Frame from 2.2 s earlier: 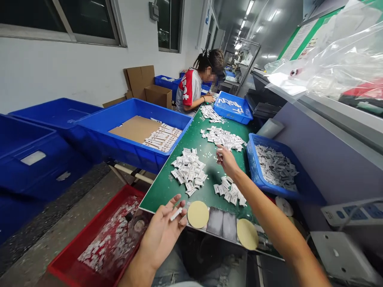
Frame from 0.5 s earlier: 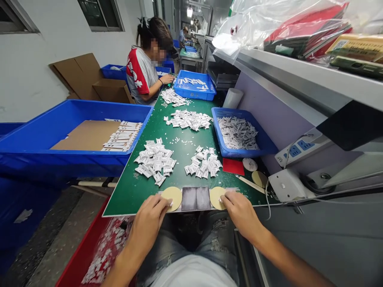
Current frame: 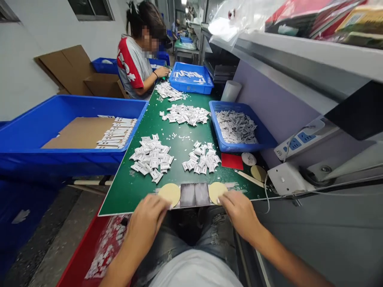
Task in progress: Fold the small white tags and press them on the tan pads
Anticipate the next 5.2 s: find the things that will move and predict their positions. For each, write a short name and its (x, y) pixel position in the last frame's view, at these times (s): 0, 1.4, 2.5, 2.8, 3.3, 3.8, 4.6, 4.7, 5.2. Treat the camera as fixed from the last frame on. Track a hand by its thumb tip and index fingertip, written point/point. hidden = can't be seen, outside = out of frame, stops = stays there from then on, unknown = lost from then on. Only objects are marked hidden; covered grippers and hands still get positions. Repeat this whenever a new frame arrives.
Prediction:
small white tag: (169, 205) (174, 225) (148, 204) (152, 199) (167, 189) (165, 174) hidden hidden hidden
small white tag: (220, 199) (218, 216) (226, 197) (224, 194) (222, 188) (225, 171) hidden hidden hidden
left hand: (169, 212)/(171, 215) (169, 215)/(170, 216) (156, 205)/(151, 190) (158, 202)/(155, 192) (169, 188)/(165, 187) (170, 179)/(167, 178) (167, 140)/(163, 139) (161, 142)/(157, 139) (128, 184)/(132, 178)
right hand: (224, 203)/(219, 204) (225, 210)/(218, 207) (227, 199)/(224, 190) (226, 197)/(222, 188) (222, 183)/(220, 185) (224, 176)/(221, 176) (173, 152)/(164, 143) (172, 152)/(162, 144) (183, 152)/(181, 150)

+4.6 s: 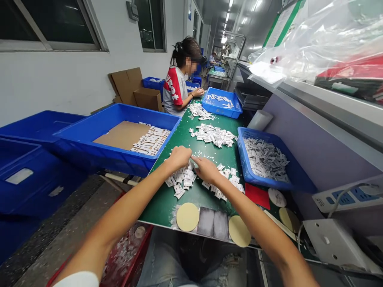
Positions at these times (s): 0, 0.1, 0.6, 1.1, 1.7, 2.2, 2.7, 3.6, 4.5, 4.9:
small white tag: hidden hidden (156, 194) (188, 213) (191, 207) (193, 212) (185, 231) (185, 225) (188, 211) (195, 205)
small white tag: hidden hidden (210, 168) (238, 226) (237, 219) (239, 230) (241, 243) (255, 253) (248, 224) (249, 212)
left hand: (195, 157)/(192, 155) (190, 157)/(187, 154) (159, 194)/(161, 187) (187, 217)/(192, 213) (186, 218)/(186, 221) (191, 215)/(191, 212) (188, 220)/(189, 222) (185, 229)/(188, 219) (192, 208)/(188, 206) (201, 207)/(196, 205)
right hand: (198, 169)/(191, 159) (197, 169)/(189, 159) (211, 174)/(208, 170) (243, 234)/(232, 222) (242, 231)/(238, 233) (243, 233)/(242, 231) (244, 233)/(241, 234) (260, 255)/(251, 243) (248, 222)/(244, 219) (247, 214)/(244, 211)

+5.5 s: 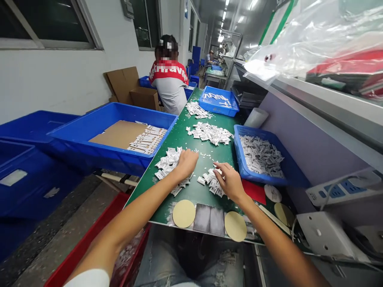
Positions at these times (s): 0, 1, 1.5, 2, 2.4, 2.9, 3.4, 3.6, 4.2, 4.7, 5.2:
small white tag: hidden (159, 224) (187, 217) (184, 219) (181, 261) (178, 216) (187, 207) (183, 225) (184, 217) (175, 214) (186, 210)
small white tag: hidden (230, 191) (239, 226) (235, 231) (238, 249) (238, 223) (236, 220) (237, 239) (234, 226) (253, 243) (244, 227)
left hand: (196, 159)/(199, 159) (161, 223)/(161, 218) (185, 214)/(189, 215) (183, 217)/(185, 220) (181, 247)/(187, 245) (180, 218)/(183, 213) (183, 214)/(185, 212) (184, 214)/(187, 214) (182, 216)/(185, 215) (175, 219)/(173, 213) (190, 215)/(187, 201)
right hand: (216, 172)/(213, 164) (229, 188)/(219, 185) (241, 232)/(234, 224) (240, 229)/(235, 230) (245, 245)/(235, 236) (241, 229)/(236, 225) (240, 226)/(239, 230) (240, 227)/(238, 231) (238, 225)/(238, 229) (255, 246)/(250, 237) (248, 231)/(242, 219)

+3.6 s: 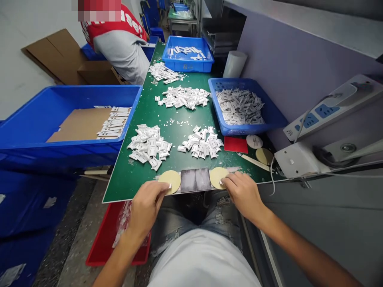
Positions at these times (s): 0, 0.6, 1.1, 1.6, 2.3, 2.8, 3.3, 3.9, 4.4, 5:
small white tag: (169, 187) (169, 179) (154, 180) (162, 173) (165, 173) (164, 162) (159, 169) (185, 138) hidden hidden
small white tag: (222, 183) (219, 173) (233, 181) (225, 171) (228, 166) (226, 160) (223, 163) (199, 138) hidden hidden
small white tag: hidden hidden hidden hidden hidden hidden hidden hidden (134, 161) (146, 178)
left hand: (167, 177)/(171, 176) (166, 179)/(170, 178) (154, 184)/(153, 180) (166, 176)/(162, 166) (170, 174)/(170, 172) (169, 169)/(170, 168) (166, 170)/(166, 170) (186, 144)/(188, 137) (130, 157)/(133, 151) (147, 178)/(149, 167)
right hand: (224, 172)/(223, 176) (222, 171)/(223, 174) (234, 183)/(231, 178) (228, 173)/(224, 165) (226, 168)/(227, 163) (226, 161)/(223, 162) (224, 161)/(222, 162) (202, 143)/(199, 139) (169, 142)/(169, 143) (188, 146)/(191, 153)

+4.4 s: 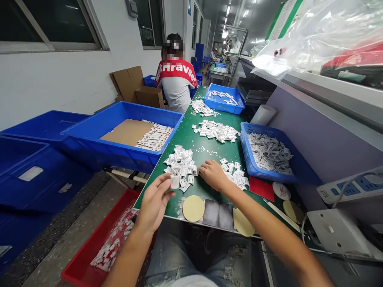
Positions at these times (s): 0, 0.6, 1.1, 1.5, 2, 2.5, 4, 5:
small white tag: (175, 183) (183, 203) (193, 199) (194, 201) (197, 206) (200, 194) (202, 197) (198, 195)
small white tag: hidden (227, 189) (239, 203) (249, 212) (245, 215) (242, 204) (243, 210) (243, 206)
left hand: (175, 179)/(175, 173) (187, 203)/(186, 192) (196, 200)/(197, 206) (195, 203)/(199, 198) (194, 209)/(199, 206) (195, 206)/(194, 206) (196, 207)/(196, 209) (192, 211)/(193, 214)
right hand: (199, 171)/(198, 172) (224, 183)/(224, 191) unknown

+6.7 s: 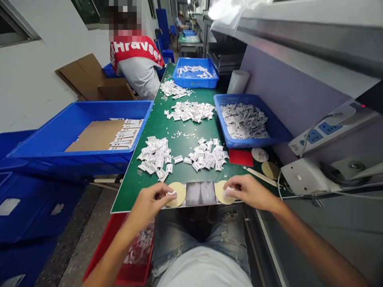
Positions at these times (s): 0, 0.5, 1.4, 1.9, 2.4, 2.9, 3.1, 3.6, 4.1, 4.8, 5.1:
small white tag: (229, 190) (231, 172) hidden hidden hidden hidden hidden hidden hidden hidden hidden
small white tag: hidden hidden hidden (157, 188) (176, 193) (180, 180) (175, 195) (172, 218) (176, 191) (176, 188) (178, 184)
small white tag: hidden hidden hidden (211, 179) (231, 186) (225, 179) (226, 190) (229, 212) (223, 189) (222, 185) (223, 183)
left hand: (174, 184)/(172, 184) (174, 189)/(170, 191) (172, 168)/(171, 164) (156, 189)/(159, 183) (174, 195)/(177, 193) (176, 188)/(179, 189) (172, 193)/(176, 193) (171, 213)/(175, 212) (174, 192)/(175, 191) stops
right hand: (229, 176)/(227, 176) (228, 176)/(226, 176) (178, 159)/(175, 159) (213, 174)/(205, 170) (233, 191)/(228, 183) (230, 186)/(225, 185) (228, 189)/(225, 188) (232, 202)/(227, 201) (228, 190)/(224, 186) stops

